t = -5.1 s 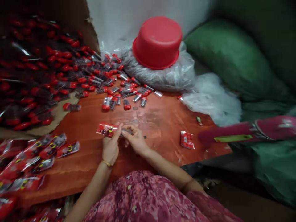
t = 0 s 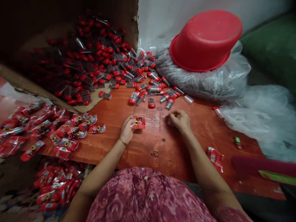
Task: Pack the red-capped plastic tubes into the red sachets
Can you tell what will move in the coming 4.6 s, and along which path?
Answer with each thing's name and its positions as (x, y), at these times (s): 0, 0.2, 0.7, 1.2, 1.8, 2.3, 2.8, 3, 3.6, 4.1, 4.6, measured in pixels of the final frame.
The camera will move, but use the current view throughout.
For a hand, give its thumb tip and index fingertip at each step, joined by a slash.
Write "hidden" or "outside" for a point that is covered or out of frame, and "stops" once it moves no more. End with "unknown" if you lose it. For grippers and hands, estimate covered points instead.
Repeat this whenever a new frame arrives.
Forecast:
stack of red sachets: (139, 123) (138, 122) (132, 120) (129, 120) (124, 119) (123, 118) (123, 118) (122, 118) (122, 118) (118, 118) (118, 118)
clear capless plastic tube: (171, 120) (174, 114) (173, 118) stops
red printed sachet: hidden hidden hidden hidden hidden hidden hidden hidden hidden (126, 114) (116, 112)
left hand: (135, 120)/(136, 116) (136, 119)/(136, 115) (127, 117)/(130, 117) (125, 122)/(129, 127) (128, 130)/(132, 127) (128, 121)/(125, 117) (125, 120)/(124, 114) (124, 119)/(121, 112) (119, 114)/(120, 110) (122, 117)/(124, 120) (118, 110)/(118, 114)
right hand: (171, 113)/(170, 115) (169, 110)/(172, 107) (139, 117)/(137, 117) (133, 115)/(132, 116) (123, 117)/(121, 119) (133, 115)/(131, 116) (132, 121)/(132, 117) (127, 121)/(129, 117) (123, 116)/(125, 114) (130, 111)/(133, 119) (134, 102)/(129, 94)

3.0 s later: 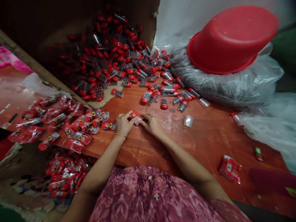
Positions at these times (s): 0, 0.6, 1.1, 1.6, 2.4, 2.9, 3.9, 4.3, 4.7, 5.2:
red printed sachet: hidden hidden (140, 113) (131, 110) (145, 116) (147, 119) (151, 118) (148, 118) (139, 118) (135, 114)
red-capped plastic tube: (146, 97) (146, 97) (146, 97) (146, 98) (164, 127) (160, 130) (158, 130) (157, 126) (150, 125) (145, 121)
left hand: (136, 117)/(132, 111) (132, 112)/(132, 108) (136, 116)/(137, 119) (134, 109)/(132, 112) (148, 115)/(144, 120) (149, 117)/(148, 121) (158, 124)/(154, 121) (157, 124)/(154, 124) (150, 120)/(149, 121) (145, 116)/(146, 119)
right hand: (139, 120)/(140, 116) (136, 115)/(138, 113) (145, 111)/(147, 119) (146, 101)/(142, 93) (167, 127)/(162, 126) (164, 129)/(160, 129) (161, 128)/(157, 129) (159, 125)/(156, 127) (152, 125)/(151, 125) (148, 124)/(147, 128)

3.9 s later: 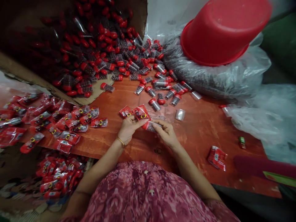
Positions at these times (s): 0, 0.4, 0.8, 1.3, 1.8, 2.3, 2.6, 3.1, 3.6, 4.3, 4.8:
red printed sachet: (142, 113) (139, 114) (129, 114) (125, 110) (127, 113) hidden hidden hidden hidden hidden hidden
red-capped plastic tube: (149, 126) (148, 122) (140, 121) (134, 117) (133, 119) hidden hidden hidden hidden hidden hidden
red-capped plastic tube: (154, 105) (154, 105) (154, 105) (154, 105) (154, 105) (153, 106) (152, 109) (152, 108) (155, 111) (154, 109) (156, 124)
left hand: (148, 120)/(145, 117) (148, 120)/(145, 119) (140, 116)/(140, 117) (135, 111)/(137, 115) (135, 115)/(140, 120) (47, 126)/(69, 115) (126, 113)/(122, 109) (128, 112)/(128, 109) (138, 117)/(138, 117) (136, 109)/(134, 113) (141, 113)/(140, 118)
right hand: (152, 124)/(148, 124) (150, 120)/(148, 123) (143, 121)/(142, 121) (139, 120)/(138, 125) (131, 125)/(136, 129) (153, 108)/(153, 102) (149, 114)/(154, 105) (146, 112)/(144, 111) (140, 113)/(136, 113) (152, 109)/(156, 106) (154, 127)/(154, 125)

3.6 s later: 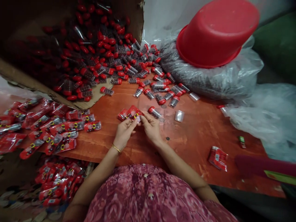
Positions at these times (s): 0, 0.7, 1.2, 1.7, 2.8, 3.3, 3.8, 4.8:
red printed sachet: (134, 113) (132, 110) (138, 113) (138, 114) (128, 110) (130, 109) (117, 111) hidden
red-capped plastic tube: (154, 113) (154, 111) (156, 126) (149, 125) (138, 118) (137, 115) (126, 114) hidden
left hand: (138, 119)/(138, 120) (136, 112)/(133, 115) (140, 116)/(140, 120) (143, 118)/(143, 119) (137, 113)/(138, 113) (137, 112)/(140, 119) (119, 111)/(124, 114) (128, 115)/(128, 111)
right hand: (140, 116)/(136, 115) (152, 111)/(156, 108) (154, 129)/(154, 127) (147, 127)/(148, 127) (139, 121)/(140, 121) (139, 118)/(140, 120) (133, 110)/(138, 110) (137, 115)/(134, 118)

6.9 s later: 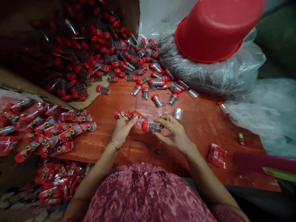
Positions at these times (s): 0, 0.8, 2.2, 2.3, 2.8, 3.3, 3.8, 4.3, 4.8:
red printed sachet: (137, 117) (132, 114) (73, 118) hidden hidden hidden hidden hidden hidden
red-capped plastic tube: (152, 126) (144, 123) (77, 118) hidden hidden hidden hidden hidden hidden
red-capped plastic tube: (157, 101) (157, 101) (153, 99) (151, 106) (149, 115) (153, 112) (153, 112) (155, 117) (156, 127)
left hand: (138, 116)/(139, 120) (141, 116)/(141, 117) (72, 119)/(85, 114) (80, 116)/(94, 112) (125, 114)/(126, 112) unknown
right hand: (155, 131)/(153, 122) (142, 127)/(141, 116) (147, 103)/(151, 97) (153, 109)/(153, 103) (146, 118)/(146, 114) (139, 113)/(139, 119) (146, 117)/(145, 120) (151, 122)/(158, 114) (161, 127)/(155, 123)

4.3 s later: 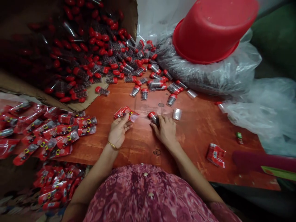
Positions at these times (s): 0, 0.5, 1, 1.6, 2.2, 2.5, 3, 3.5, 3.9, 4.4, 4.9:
red printed sachet: (129, 113) (134, 116) (139, 118) (138, 118) (139, 121) (139, 115) (140, 118) (139, 116) (140, 111) (137, 119) (130, 122)
red-capped plastic tube: (154, 118) (155, 128) (149, 130) (150, 127) (151, 127) (148, 129) (149, 124) (146, 124) (146, 122) (146, 125) (139, 125)
left hand: (131, 113)/(129, 116) (135, 116)/(134, 118) (141, 119)/(140, 120) (147, 125)/(145, 121) (148, 125)/(148, 127) (141, 117)/(143, 127) (148, 124)/(148, 124) (147, 120)/(148, 124) (144, 119)/(148, 121) (147, 122)/(146, 123) (139, 121)/(141, 125)
right hand: (150, 123)/(157, 115) (160, 128)/(153, 124) (155, 129)/(147, 129) (154, 127)/(147, 125) (154, 125)/(148, 126) (153, 127)/(147, 128) (155, 123)/(150, 123) (151, 125)/(149, 123) (151, 123)/(151, 121) (148, 124)/(148, 123) (142, 126)/(141, 122)

